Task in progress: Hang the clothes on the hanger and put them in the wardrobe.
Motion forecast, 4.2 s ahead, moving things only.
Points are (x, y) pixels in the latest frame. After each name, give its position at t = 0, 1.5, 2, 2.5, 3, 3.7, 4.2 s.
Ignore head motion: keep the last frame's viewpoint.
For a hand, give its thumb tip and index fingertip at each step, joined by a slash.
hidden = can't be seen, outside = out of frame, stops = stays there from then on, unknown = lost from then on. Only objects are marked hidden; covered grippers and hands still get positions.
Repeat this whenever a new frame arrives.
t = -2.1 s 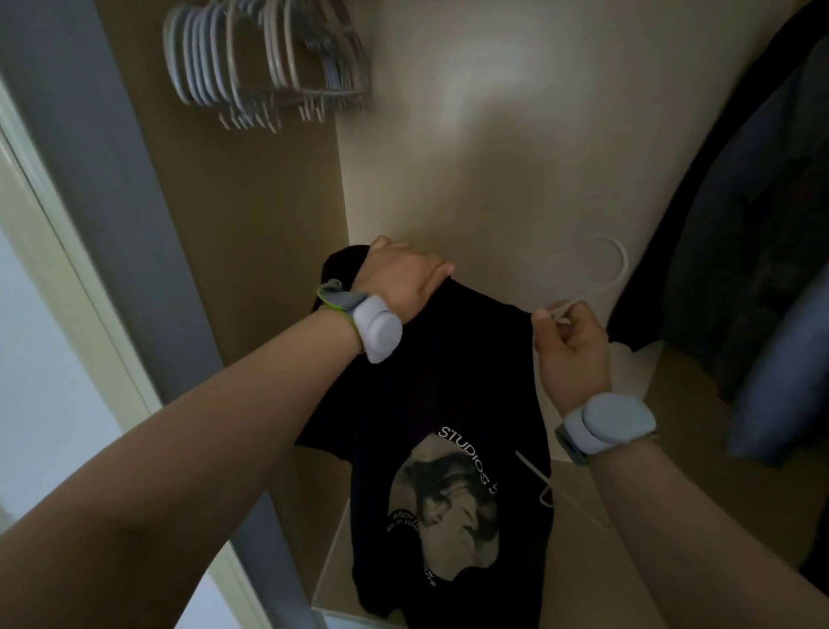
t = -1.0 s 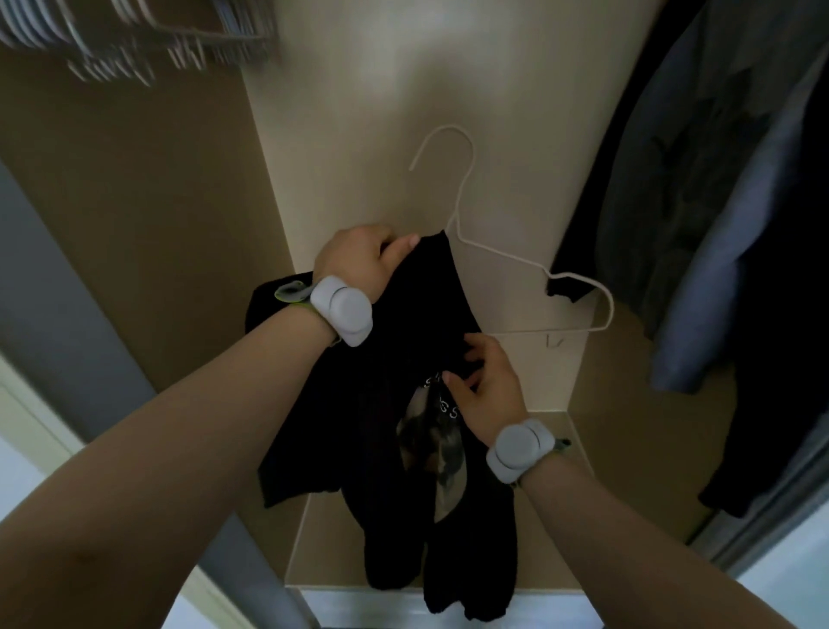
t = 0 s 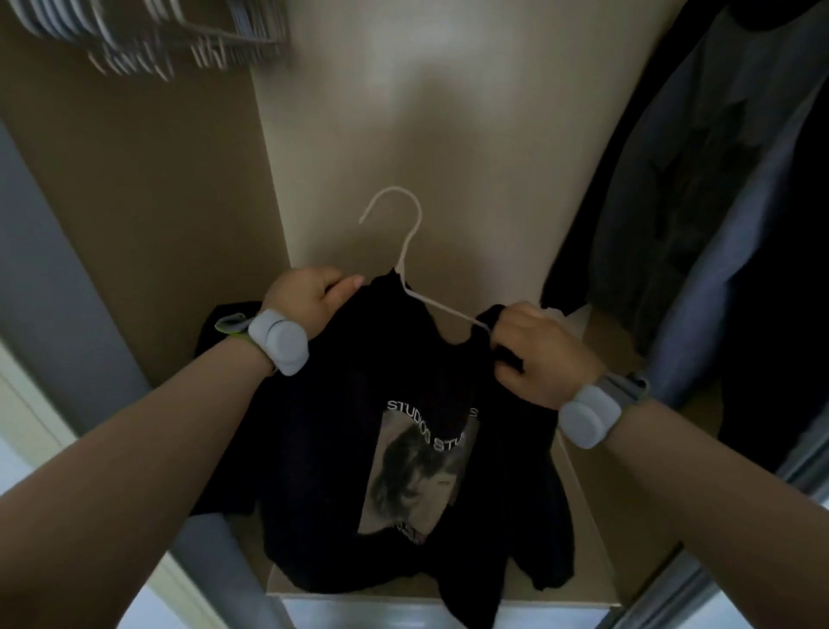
black sweatshirt with portrait print: (395, 441) (444, 444) (451, 430) (452, 448) (474, 413) (628, 246) (674, 161)
white wire hanger: (404, 292) (453, 282) (465, 258) (463, 262) (470, 215) outside outside
left hand: (357, 279)/(337, 312) (405, 295)/(389, 281) (376, 267)/(365, 266) (401, 268)/(388, 273) (412, 215)/(406, 219) (639, 16)/outside outside
right hand: (499, 352)/(496, 343) (463, 292)/(478, 309) (523, 293)/(524, 304) (525, 297)/(521, 305) (596, 278)/(595, 291) (800, 8)/(795, 42) outside

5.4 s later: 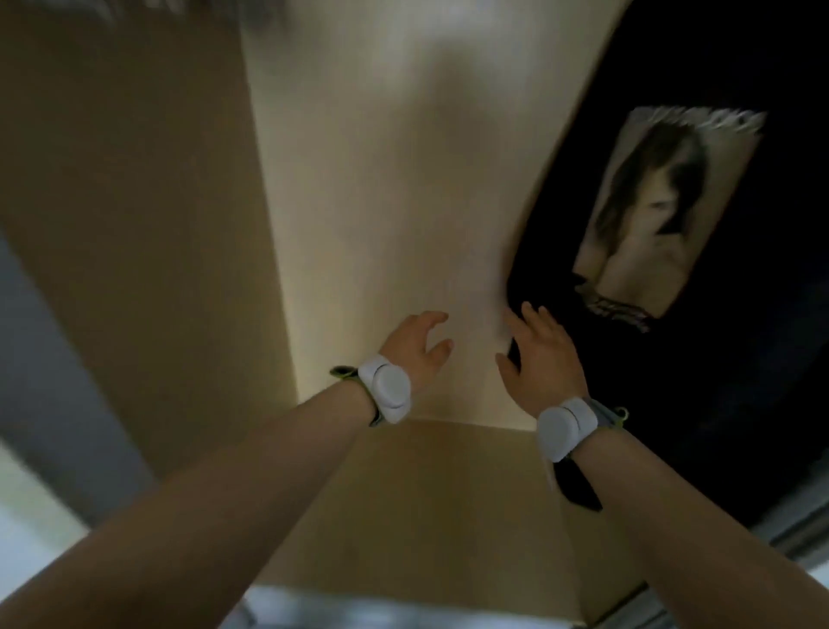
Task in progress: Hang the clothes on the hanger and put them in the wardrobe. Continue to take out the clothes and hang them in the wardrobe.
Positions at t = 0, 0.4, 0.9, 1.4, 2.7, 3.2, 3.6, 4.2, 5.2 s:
left hand: (446, 342)/(441, 314) (259, 523)/(258, 495) outside outside unknown
right hand: (493, 354)/(503, 308) (313, 508)/(317, 460) outside outside unknown

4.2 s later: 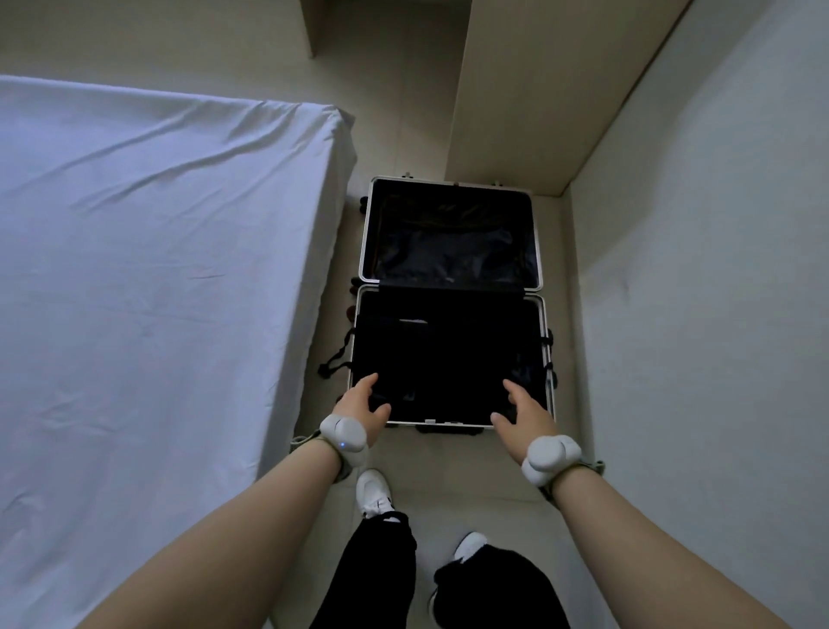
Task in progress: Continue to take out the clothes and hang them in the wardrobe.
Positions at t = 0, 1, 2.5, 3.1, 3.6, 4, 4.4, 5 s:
black sweatshirt with floral bear print: hidden (465, 374) (470, 370) (478, 331) (477, 272) (365, 304) (185, 413) outside
left hand: (389, 402)/(374, 370) (455, 378)/(447, 355) (457, 357)/(458, 350) (469, 300)/(463, 294) (469, 237)/(459, 243) (324, 187)/(330, 177) outside unknown
right hand: (493, 410)/(505, 376) (472, 376)/(489, 359) (488, 345)/(478, 360) (468, 343)/(475, 328) (468, 238)/(465, 223) (349, 178)/(351, 148) (277, 402)/(252, 312) outside

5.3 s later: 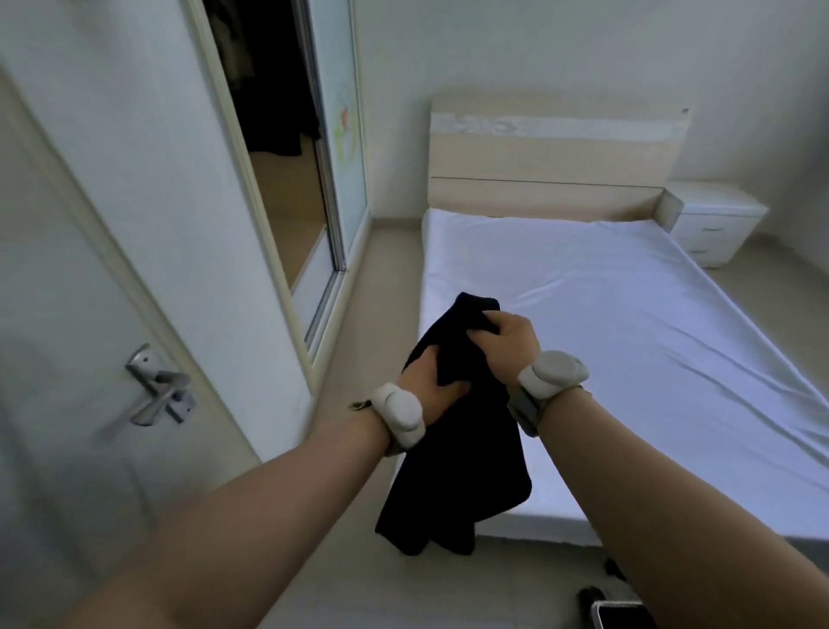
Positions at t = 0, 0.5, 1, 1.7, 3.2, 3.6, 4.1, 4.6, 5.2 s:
black sweatshirt with floral bear print: (460, 428) (338, 347) (343, 275) (328, 225) (325, 151) (306, 140) (269, 132) (242, 93) (221, 60)
left hand: (462, 375)/(458, 347) (324, 275)/(329, 283) (315, 220)/(323, 230) (324, 182)/(322, 192) (278, 113)/(280, 118) (250, 83)/(247, 91) (205, 94)/(204, 100) (176, 16)/(191, 19) outside
right hand: (462, 327)/(452, 325) (388, 322)/(378, 321) (382, 238)/(375, 236) (357, 124)/(351, 127) (335, 93)/(335, 94) (323, 101)/(318, 103) (259, 71)/(256, 72) (205, 45)/(209, 52) outside

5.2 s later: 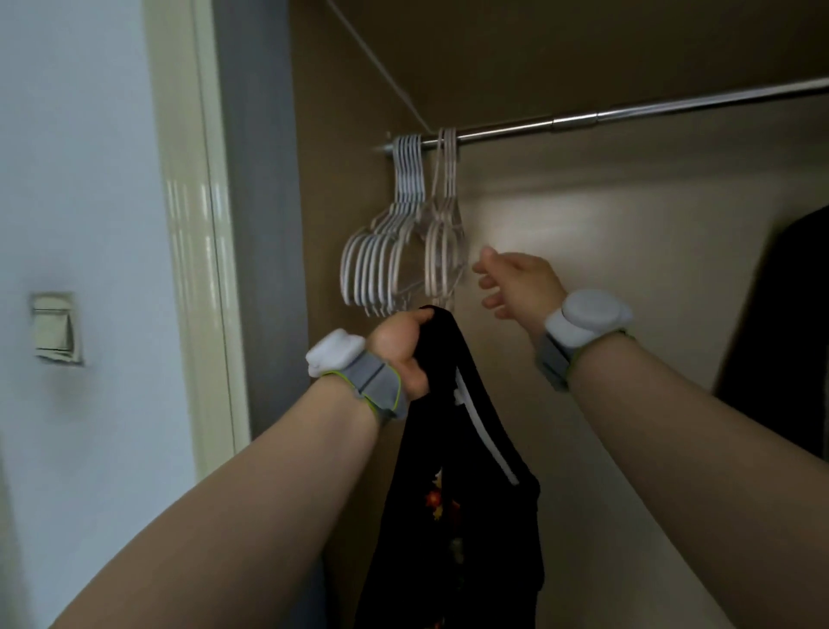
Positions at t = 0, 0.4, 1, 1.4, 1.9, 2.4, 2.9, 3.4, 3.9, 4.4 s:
black sweatshirt with floral bear print: (456, 499) (444, 498) (500, 544) outside outside outside outside outside outside outside
white wire hanger: (453, 240) (448, 232) (515, 261) (530, 411) (615, 524) (694, 593) (728, 625) (644, 593) (665, 545) (638, 489)
left hand: (439, 317)/(443, 331) (433, 324)/(438, 336) (493, 343)/(504, 361) (564, 427)/(570, 445) (655, 590)/(654, 600) (527, 522)/(512, 514) (526, 478)/(536, 492) (625, 502)/(638, 491) (631, 484)/(608, 487) (597, 441)/(574, 459)
right hand: (480, 242)/(468, 269) (438, 221)/(435, 237) (529, 334)/(527, 341) (603, 547)/(599, 557) (591, 495)/(603, 465) (679, 528)/(660, 523) (701, 559)/(683, 566) (629, 526)/(632, 560) (677, 529)/(693, 511) outside

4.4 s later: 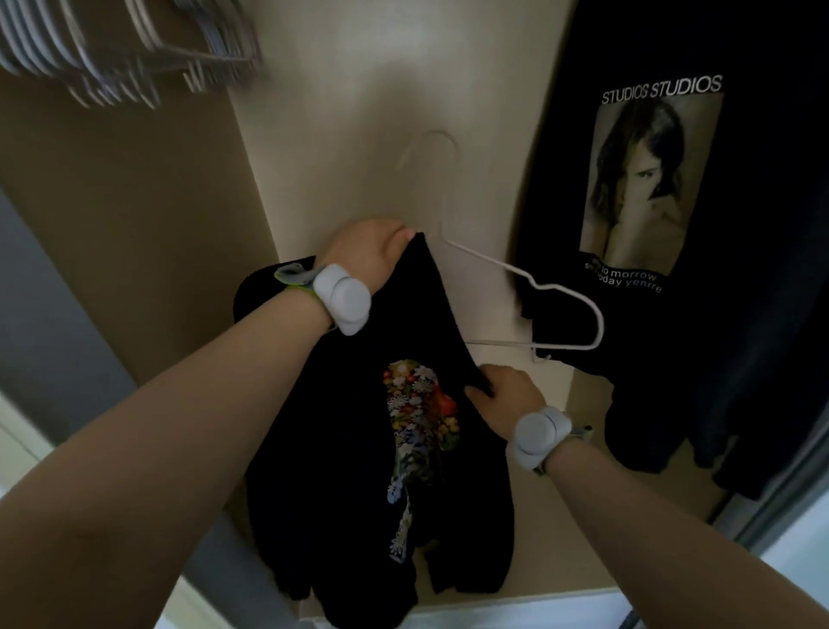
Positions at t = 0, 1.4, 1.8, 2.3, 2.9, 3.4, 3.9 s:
black sweatshirt with floral bear print: (382, 434) (465, 432) (454, 433) (465, 399) (509, 338) (585, 157) (631, 160)
white wire hanger: (443, 259) (476, 245) (456, 245) (474, 203) (508, 102) outside outside
left hand: (405, 224)/(390, 248) (355, 263)/(351, 276) (376, 260)/(367, 275) (420, 212)/(419, 202) (462, 124)/(461, 104) outside (531, 10)/outside
right hand: (473, 386)/(480, 395) (536, 277)/(557, 273) (543, 277)/(548, 283) (569, 249)/(572, 264) (682, 152)/(668, 160) outside outside

